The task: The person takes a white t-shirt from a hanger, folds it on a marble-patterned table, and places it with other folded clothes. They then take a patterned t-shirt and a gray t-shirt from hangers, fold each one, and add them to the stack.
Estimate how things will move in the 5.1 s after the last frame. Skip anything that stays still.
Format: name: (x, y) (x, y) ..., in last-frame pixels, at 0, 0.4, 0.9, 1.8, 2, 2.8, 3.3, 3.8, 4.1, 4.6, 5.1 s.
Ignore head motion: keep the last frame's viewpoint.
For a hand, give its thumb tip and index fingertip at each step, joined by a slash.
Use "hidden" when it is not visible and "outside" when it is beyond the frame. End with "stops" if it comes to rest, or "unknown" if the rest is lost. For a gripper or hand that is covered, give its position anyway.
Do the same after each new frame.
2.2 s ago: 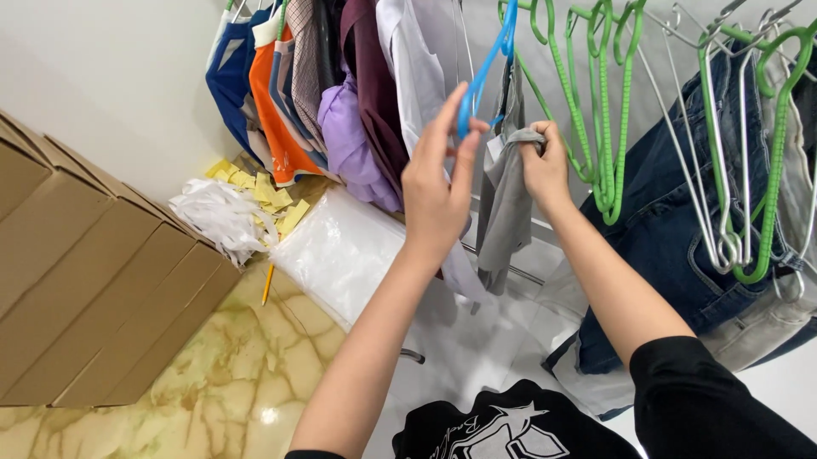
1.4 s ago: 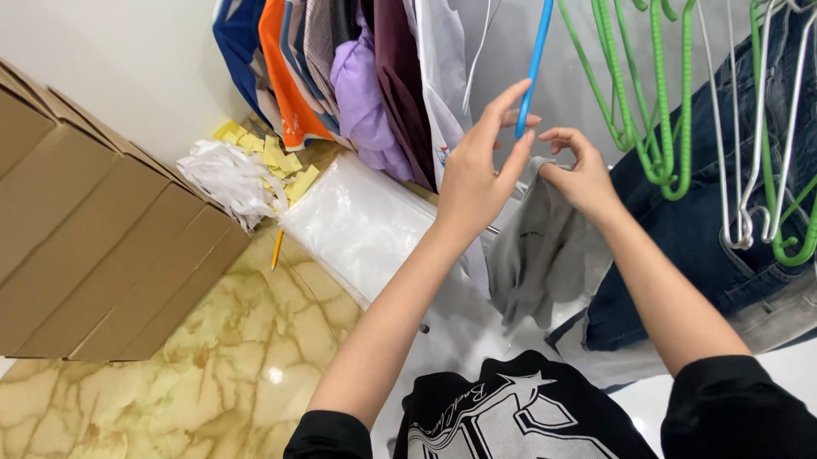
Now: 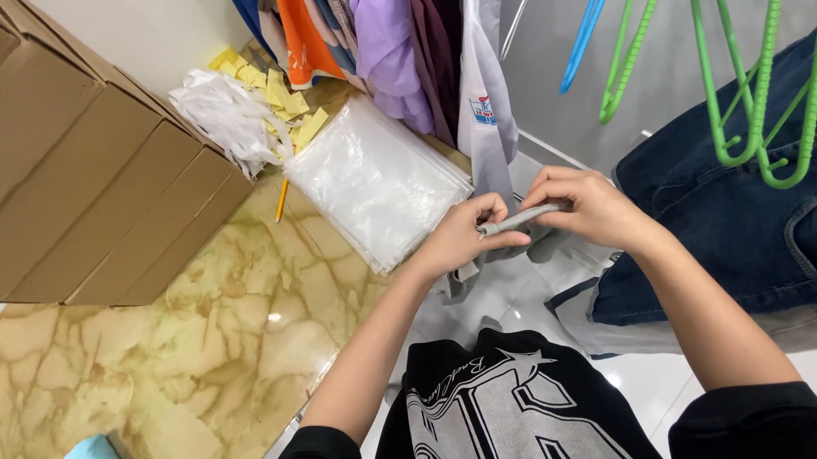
gray t-shirt: (504, 242) (495, 262) (473, 272) (471, 325) (473, 360) (389, 387) (421, 376) (551, 362) (564, 374) (507, 377) (519, 392)
left hand: (525, 241)/(498, 227) (490, 203)/(501, 221) (456, 219)/(464, 244) (433, 324)/(434, 310) (428, 343)/(432, 330) (423, 362)/(425, 352) (393, 312)/(389, 309) (451, 358)/(450, 334) (467, 353)/(465, 344) (402, 291)/(401, 289) (410, 319)/(410, 318)
right hand: (530, 223)/(524, 213) (499, 226)/(494, 218) (502, 230)/(490, 220) (555, 310)/(552, 309) (564, 350)/(561, 359) (436, 361)/(445, 355) (467, 326)/(489, 365) (646, 371)/(621, 343) (679, 399)/(633, 369) (614, 355)/(607, 383) (677, 377)/(675, 389)

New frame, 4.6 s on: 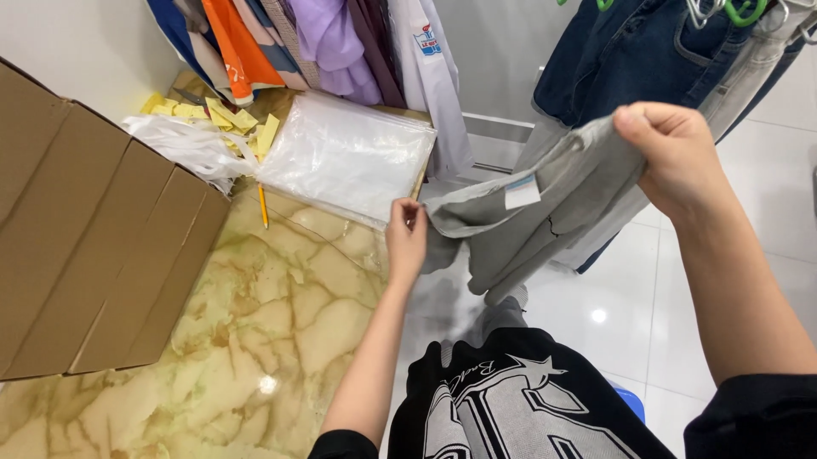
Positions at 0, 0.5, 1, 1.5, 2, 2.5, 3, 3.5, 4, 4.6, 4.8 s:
gray t-shirt: (543, 210) (555, 226) (575, 184) (568, 158) (560, 148) (564, 164) (563, 154) (585, 131) (581, 148) (551, 141) (539, 151)
left hand: (420, 210)/(419, 208) (440, 220)/(439, 222) (479, 158)/(473, 173) (555, 115)/(545, 121) (569, 116)/(551, 108) (548, 121)/(538, 107) (556, 106)/(554, 89) (522, 142)/(532, 135) (525, 157)/(516, 156) (465, 232)/(462, 221) (415, 253)/(419, 252)
right hand: (618, 113)/(622, 142) (661, 144)/(663, 155) (683, 86)/(684, 104) (579, 116)/(574, 127) (564, 113)/(551, 124) (553, 99)/(563, 109) (549, 112)/(541, 93) (554, 98)/(563, 79) (569, 102)/(576, 79) (589, 39)/(600, 20) (569, 69)/(582, 50)

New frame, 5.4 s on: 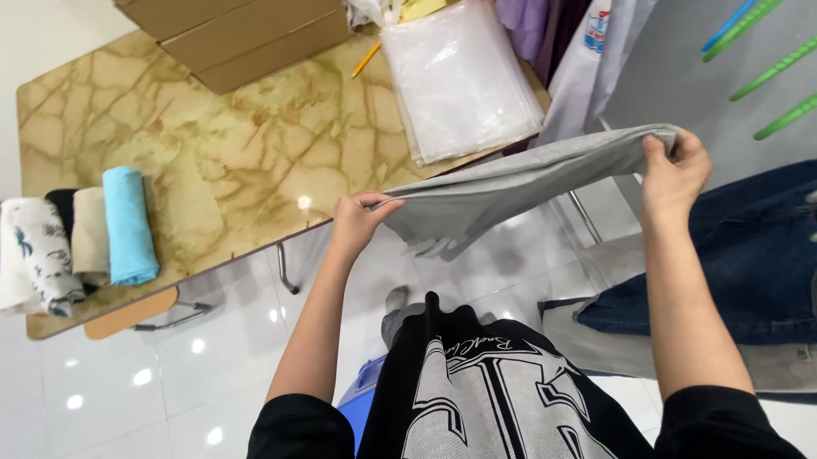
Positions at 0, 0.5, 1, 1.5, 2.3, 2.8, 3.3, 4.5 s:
gray t-shirt: (498, 191) (482, 188) (416, 214) (291, 246) (150, 240) (84, 195) (88, 162) (99, 156)
left hand: (401, 203)/(399, 204) (344, 212)/(345, 218) (274, 254)/(284, 257) (174, 313)/(175, 313) outside/(6, 371) outside outside (25, 188)/(9, 173)
right hand: (650, 138)/(657, 129) (605, 106)/(602, 97) (469, 128)/(462, 126) (350, 192)/(345, 185) (127, 132)/(124, 124) (65, 74)/(83, 56) (46, 43)/(50, 26) (99, 112)/(103, 104)

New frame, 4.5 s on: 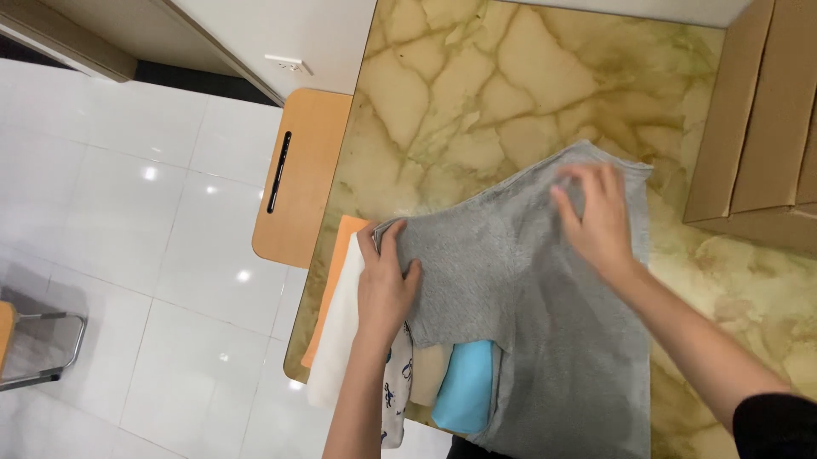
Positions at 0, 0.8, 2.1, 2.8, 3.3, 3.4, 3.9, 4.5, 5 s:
gray t-shirt: (549, 300) (590, 331) (597, 345) (607, 362) (622, 376) (619, 369) (621, 382) (630, 396) (655, 418)
left hand: (414, 265)/(401, 224) (552, 394)/(554, 360) outside/(548, 456) outside outside outside/(541, 458) outside outside outside
right hand: (553, 189)/(563, 176) (619, 332)/(585, 320) outside outside outside outside outside outside outside

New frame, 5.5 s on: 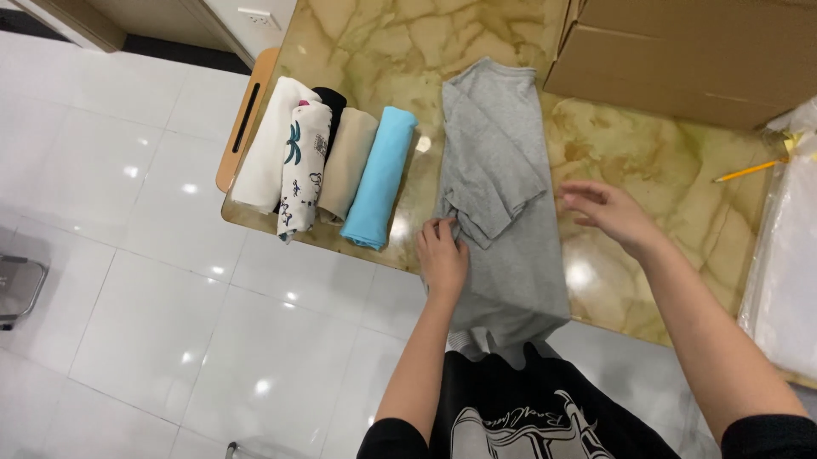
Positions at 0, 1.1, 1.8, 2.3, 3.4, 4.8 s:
gray t-shirt: (500, 204) (490, 175) (490, 166) (488, 166) (490, 170) (490, 180)
left hand: (457, 243)/(451, 223) (424, 205)/(415, 202) (430, 212)/(425, 221) (429, 215)/(426, 220) (445, 223)/(428, 223) (455, 239)/(453, 235)
right hand: (564, 198)/(563, 183) (451, 99)/(457, 101) (497, 160)/(505, 153) (503, 164)/(510, 155) (512, 156)/(519, 153) (540, 176)/(530, 177)

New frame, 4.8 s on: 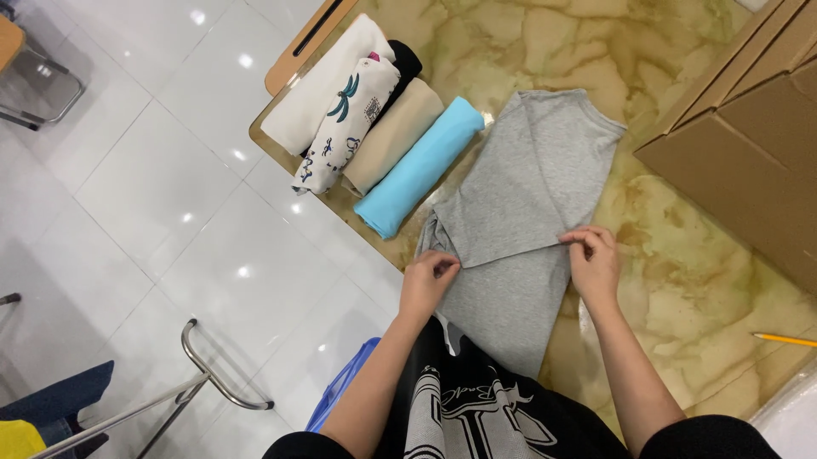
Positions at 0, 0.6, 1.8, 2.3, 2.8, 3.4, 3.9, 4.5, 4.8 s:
gray t-shirt: (523, 223) (517, 224) (532, 217) (525, 223) (515, 230) (513, 247) (517, 254) (508, 261) (503, 266)
left hand: (458, 265)/(459, 260) (442, 208)/(439, 213) (537, 108)/(520, 74) (513, 116)/(515, 106) (476, 163)/(477, 161) (484, 146)/(490, 131) (488, 168)/(476, 178) (480, 181)/(492, 170) (472, 174)/(480, 176)
right hand: (576, 243)/(565, 239) (516, 115)/(523, 116) (588, 132)/(596, 126) (585, 146)/(591, 136) (585, 183)/(584, 179) (595, 184)/(601, 178) (584, 228)/(586, 224) (590, 209)/(578, 239) (568, 222)/(583, 197)

